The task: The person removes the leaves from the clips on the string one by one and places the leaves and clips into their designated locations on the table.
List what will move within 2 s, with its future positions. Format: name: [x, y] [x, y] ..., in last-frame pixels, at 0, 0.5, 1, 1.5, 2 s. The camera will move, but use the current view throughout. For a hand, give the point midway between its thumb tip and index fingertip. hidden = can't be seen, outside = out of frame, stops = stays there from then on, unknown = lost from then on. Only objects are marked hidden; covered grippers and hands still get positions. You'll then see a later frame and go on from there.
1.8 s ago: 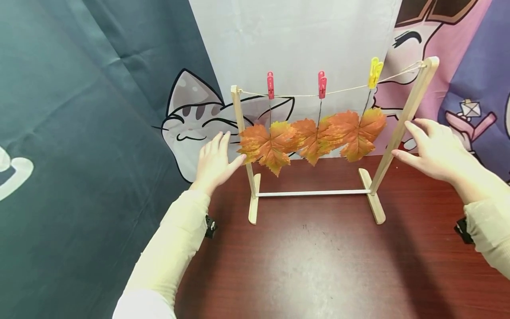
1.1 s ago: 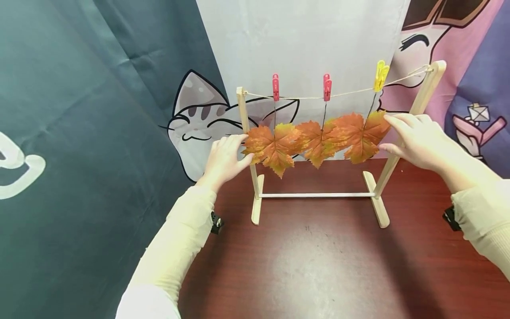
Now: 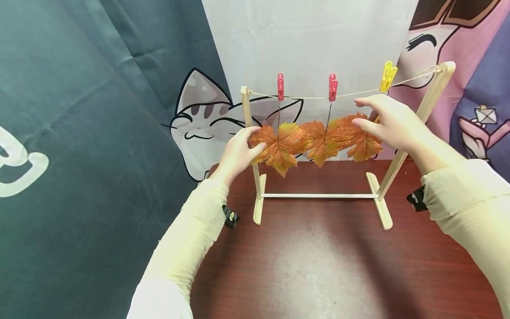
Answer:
left hand: [262, 136] [269, 132] [274, 128] [277, 121] [279, 115]
right hand: [356, 110] [346, 99] [325, 83] [310, 74] [291, 76]

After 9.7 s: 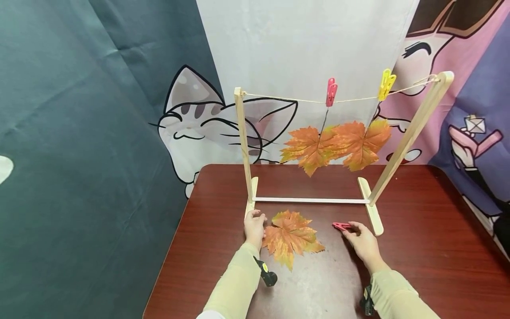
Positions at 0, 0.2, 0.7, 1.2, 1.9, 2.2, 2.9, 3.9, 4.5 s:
orange maple leaf: [292, 236] [292, 237] [293, 239] [291, 237] [284, 235] [279, 234] [276, 232] stops
left hand: [262, 215] [262, 216] [263, 219] [259, 219] [251, 218] [247, 219] [243, 219] [239, 220] [238, 221]

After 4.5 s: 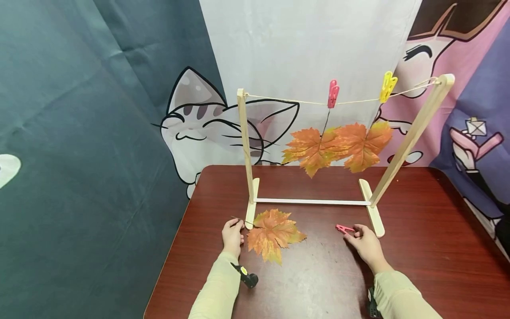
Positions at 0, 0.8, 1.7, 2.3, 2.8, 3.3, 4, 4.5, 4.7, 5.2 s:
left hand: [239, 221] [243, 210] [259, 191] [271, 177] [275, 164] [276, 156] [287, 140] [298, 130] [301, 126] [307, 116]
right hand: [351, 233] [356, 220] [360, 199] [363, 186] [369, 177] [379, 161] [381, 148] [377, 136] [375, 130] [369, 117]

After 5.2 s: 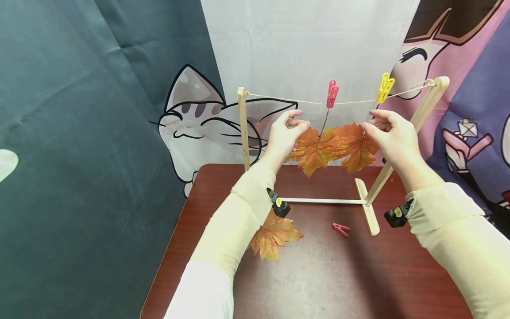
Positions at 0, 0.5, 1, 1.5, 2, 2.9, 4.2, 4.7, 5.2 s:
orange maple leaf: [314, 150] [314, 150] [314, 150] [314, 150] [325, 156] [321, 154] stops
red clothespin: [332, 94] [332, 94] [332, 94] [332, 94] [331, 95] [334, 96] [335, 94] [336, 91] [340, 87]
left hand: [307, 116] [315, 118] [323, 120] [330, 118] [334, 119] [332, 117] stops
right hand: [368, 117] [362, 103] [355, 92] [344, 82] [337, 82] [334, 83] [337, 84] [339, 81] [343, 76]

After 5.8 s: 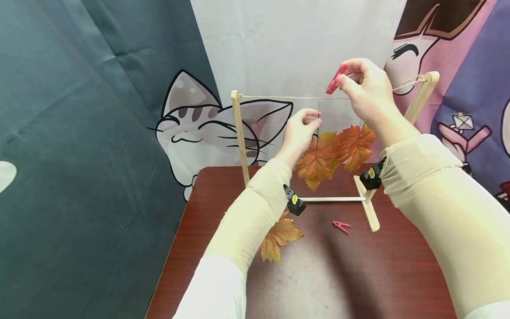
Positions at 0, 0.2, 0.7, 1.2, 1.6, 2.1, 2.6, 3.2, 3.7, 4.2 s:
orange maple leaf: [317, 160] [315, 159] [313, 162] [311, 167] [310, 169] [307, 171] [303, 173] [303, 175] [302, 174] [299, 173]
red clothespin: [336, 80] [335, 79] [332, 86] [333, 96] [332, 95] [336, 92] [339, 98] [342, 106] [339, 114] [339, 119]
left hand: [322, 116] [319, 116] [314, 121] [311, 128] [308, 133] [304, 135] [300, 137] [295, 141] [293, 140] [287, 141]
right hand: [340, 70] [339, 71] [336, 80] [339, 94] [340, 96] [343, 92] [347, 99] [349, 107] [347, 114] [346, 119]

